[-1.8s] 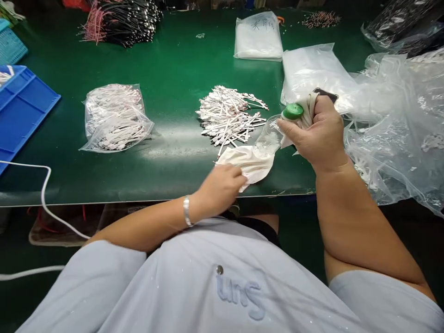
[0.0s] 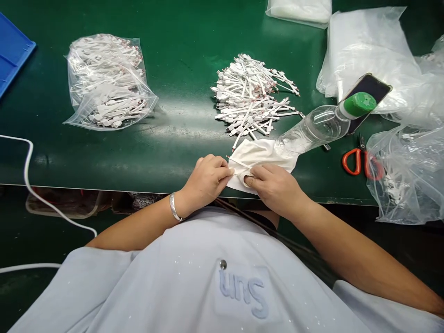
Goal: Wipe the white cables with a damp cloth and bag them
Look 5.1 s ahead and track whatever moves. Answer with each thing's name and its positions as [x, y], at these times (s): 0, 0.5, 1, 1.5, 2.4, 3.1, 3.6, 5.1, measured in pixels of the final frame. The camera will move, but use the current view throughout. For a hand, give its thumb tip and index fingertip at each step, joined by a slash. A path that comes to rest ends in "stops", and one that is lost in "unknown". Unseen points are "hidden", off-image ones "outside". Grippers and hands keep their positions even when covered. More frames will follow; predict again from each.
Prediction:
beige wiping cloth: [244, 176] [241, 177] [271, 180] [239, 175] [270, 178] [289, 181] [268, 179] [292, 192]
few short white cables: [238, 167] [236, 172] [247, 168] [236, 168] [249, 171] [256, 170] [251, 173] [271, 171]
left hand: [231, 174]/[232, 176] [230, 174]/[232, 175] [230, 175]/[232, 175] [231, 175]/[233, 174] [232, 173]/[231, 173] [245, 173]/[241, 175] [236, 178]/[238, 179] [263, 169]/[260, 171]
right hand: [251, 180]/[244, 183] [248, 180]/[244, 183] [282, 182]/[269, 183] [249, 180]/[241, 177] [281, 184]/[267, 182] [292, 186]/[279, 184] [284, 187]/[266, 183] [297, 196]/[283, 193]

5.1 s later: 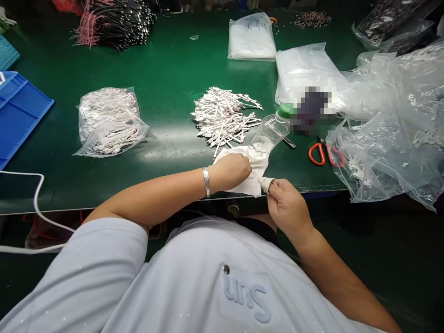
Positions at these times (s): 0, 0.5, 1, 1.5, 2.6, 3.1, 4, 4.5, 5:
beige wiping cloth: [266, 185] [281, 183] [248, 184] [243, 178] [239, 178] [250, 173] [261, 173] [261, 172] [239, 171]
few short white cables: [248, 171] [236, 160] [231, 180] [230, 182] [226, 180] [231, 180] [230, 168] [115, 143] hidden
left hand: [241, 171]/[240, 173] [230, 169]/[234, 172] [220, 191]/[221, 190] [222, 190]/[220, 193] [218, 184]/[218, 183] [219, 185]/[218, 187] [213, 181]/[217, 180] [111, 154]/[114, 159] [198, 140]/[195, 134]
right hand: [270, 188]/[260, 188] [280, 189]/[270, 181] [251, 189]/[240, 189] [248, 185]/[240, 186] [244, 185]/[235, 185] [259, 178]/[248, 178] [254, 178]/[259, 180] [253, 178]/[258, 179] [236, 175]/[238, 173]

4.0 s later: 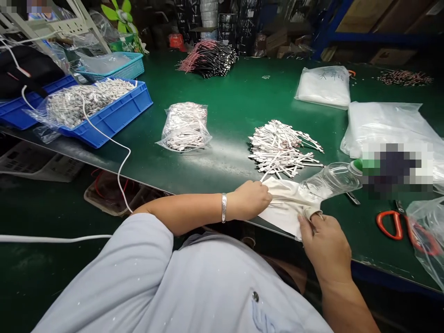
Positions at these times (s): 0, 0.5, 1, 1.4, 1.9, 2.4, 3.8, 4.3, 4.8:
beige wiping cloth: [309, 216] [310, 215] [285, 203] [288, 201] [287, 201] [287, 202] [261, 205] [292, 223] [303, 224]
few short white cables: [277, 196] [188, 142] hidden hidden hidden hidden hidden hidden hidden
short white cable: hidden hidden hidden hidden hidden [263, 145] [260, 200] [269, 206] [275, 209]
left hand: [256, 202]/[260, 203] [183, 149]/[182, 153] [253, 160]/[251, 154] [267, 155]/[269, 154] [258, 150]/[257, 150] [254, 149]/[255, 151] [254, 200]/[255, 201] [253, 200]/[254, 202] [253, 202]/[257, 206]
right hand: [299, 217]/[304, 222] [299, 217]/[303, 220] [282, 206]/[283, 204] [282, 206]/[281, 202] [283, 205]/[282, 203] [283, 206]/[282, 203] [270, 212]/[257, 207] [301, 230]/[288, 225] [303, 228]/[295, 223]

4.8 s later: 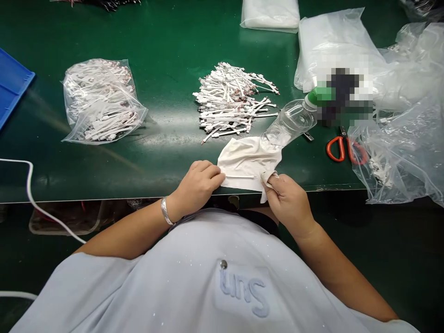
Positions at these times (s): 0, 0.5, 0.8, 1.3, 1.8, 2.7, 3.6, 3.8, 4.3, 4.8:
beige wiping cloth: [267, 180] [258, 183] [227, 179] [260, 185] [258, 169] [253, 169] [254, 166] stops
short white cable: [239, 177] [233, 180] [222, 175] [234, 180] [237, 176] [160, 155] hidden hidden hidden hidden
left hand: [216, 177]/[222, 179] [216, 178]/[220, 177] [218, 177]/[220, 179] [218, 178]/[219, 180] [217, 181]/[218, 185] [147, 169]/[154, 168] [214, 126]/[215, 116] [216, 125]/[215, 127] [212, 129]/[215, 117] [212, 116]/[214, 118]
right hand: [267, 184]/[260, 181] [263, 186]/[249, 184] [236, 182]/[227, 183] [271, 188]/[259, 188] [262, 176]/[251, 171] [256, 175]/[251, 172] stops

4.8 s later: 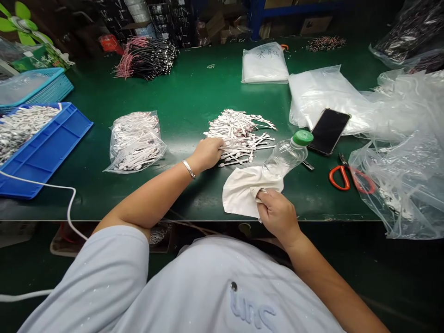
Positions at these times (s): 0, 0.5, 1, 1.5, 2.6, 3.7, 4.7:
beige wiping cloth: [259, 194] [256, 188] [271, 190] stops
bundle of white cables: [226, 144] [214, 143] [214, 174] [209, 178] [202, 175] [210, 178] [211, 223]
left hand: [220, 150]/[222, 151] [212, 151]/[210, 155] [220, 181]/[220, 180] [221, 181]/[220, 189] [209, 166]/[211, 167] [219, 180]/[222, 178] [217, 210]/[218, 208]
right hand: [263, 201]/[253, 199] [249, 191]/[256, 196] [202, 184]/[212, 151] [217, 175]/[214, 174] [215, 181]/[217, 184] [211, 189]/[208, 188] [210, 245]/[212, 250]

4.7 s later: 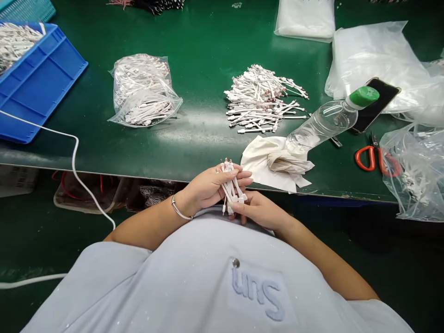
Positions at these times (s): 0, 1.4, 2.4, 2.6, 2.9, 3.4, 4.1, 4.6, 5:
left hand: [239, 172]/[240, 170] [231, 165]/[237, 159] [225, 162]/[234, 157] [226, 161]/[235, 155] [224, 161]/[232, 156] stops
right hand: [229, 205]/[228, 210] [239, 202]/[240, 211] [241, 187]/[238, 192] [238, 189]/[233, 198] [236, 194]/[235, 204] [227, 199]/[227, 208] [235, 188]/[234, 194] [233, 194]/[230, 204] [246, 183]/[241, 193]

